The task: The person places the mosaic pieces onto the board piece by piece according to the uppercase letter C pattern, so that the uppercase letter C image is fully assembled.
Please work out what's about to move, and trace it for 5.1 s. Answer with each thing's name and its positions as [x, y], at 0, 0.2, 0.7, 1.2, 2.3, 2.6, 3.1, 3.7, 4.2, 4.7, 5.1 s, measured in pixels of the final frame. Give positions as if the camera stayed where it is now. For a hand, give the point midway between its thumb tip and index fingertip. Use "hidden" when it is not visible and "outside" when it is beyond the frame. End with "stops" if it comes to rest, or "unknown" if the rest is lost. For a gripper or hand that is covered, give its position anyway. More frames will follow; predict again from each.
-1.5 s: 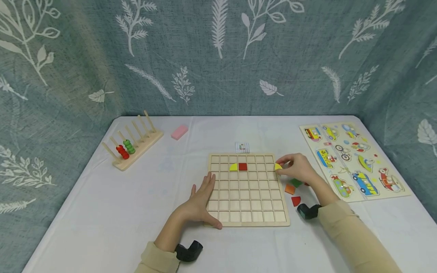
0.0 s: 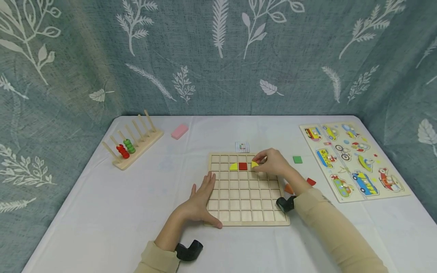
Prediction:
right hand: [243, 165] [242, 165] [240, 166] [241, 166] [243, 164] [247, 163] [253, 161] [263, 158] [273, 158] [280, 158] [284, 158]

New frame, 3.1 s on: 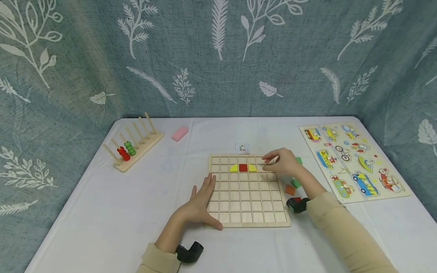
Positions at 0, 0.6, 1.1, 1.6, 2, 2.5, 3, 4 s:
right hand: [253, 163] [263, 160] [273, 159] [280, 159] [284, 159] [285, 160] stops

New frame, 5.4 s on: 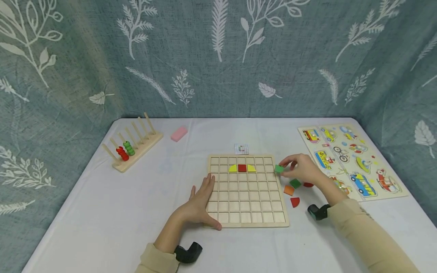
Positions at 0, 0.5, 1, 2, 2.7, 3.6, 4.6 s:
green square tile: [279, 169] [274, 171] [266, 172] [249, 173] [242, 174] [236, 176] [234, 177]
right hand: [270, 169] [264, 171] [257, 172] [241, 173] [234, 174] [229, 175] [226, 176]

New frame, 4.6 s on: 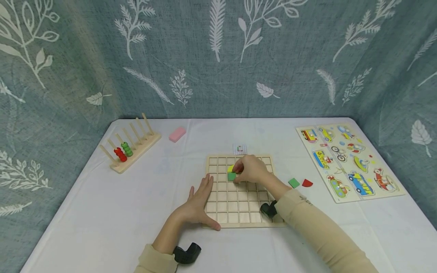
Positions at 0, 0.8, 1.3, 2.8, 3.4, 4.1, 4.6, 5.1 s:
right hand: [224, 176] [231, 171] [244, 168] [275, 175] [280, 178] [283, 183] stops

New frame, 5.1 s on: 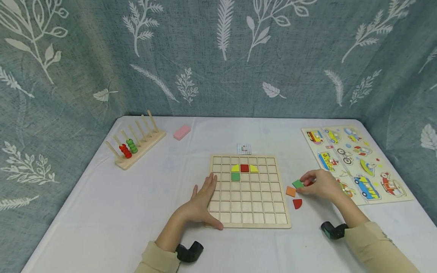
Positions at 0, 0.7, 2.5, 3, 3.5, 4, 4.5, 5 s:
green square tile: [298, 184] [298, 185] [274, 181] [263, 181] [251, 181] [242, 183] [237, 184] [236, 185]
right hand: [287, 185] [287, 185] [264, 181] [254, 181] [242, 182] [234, 182] [230, 183] [228, 184]

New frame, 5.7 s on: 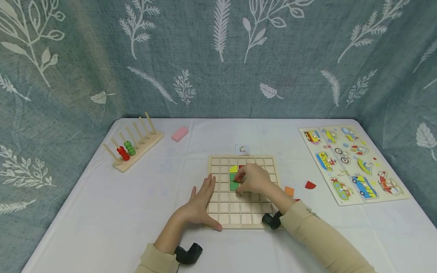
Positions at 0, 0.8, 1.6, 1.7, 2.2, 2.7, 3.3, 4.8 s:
right hand: [226, 186] [237, 181] [253, 180] [255, 180] [262, 181] [269, 182] [276, 188] [283, 202]

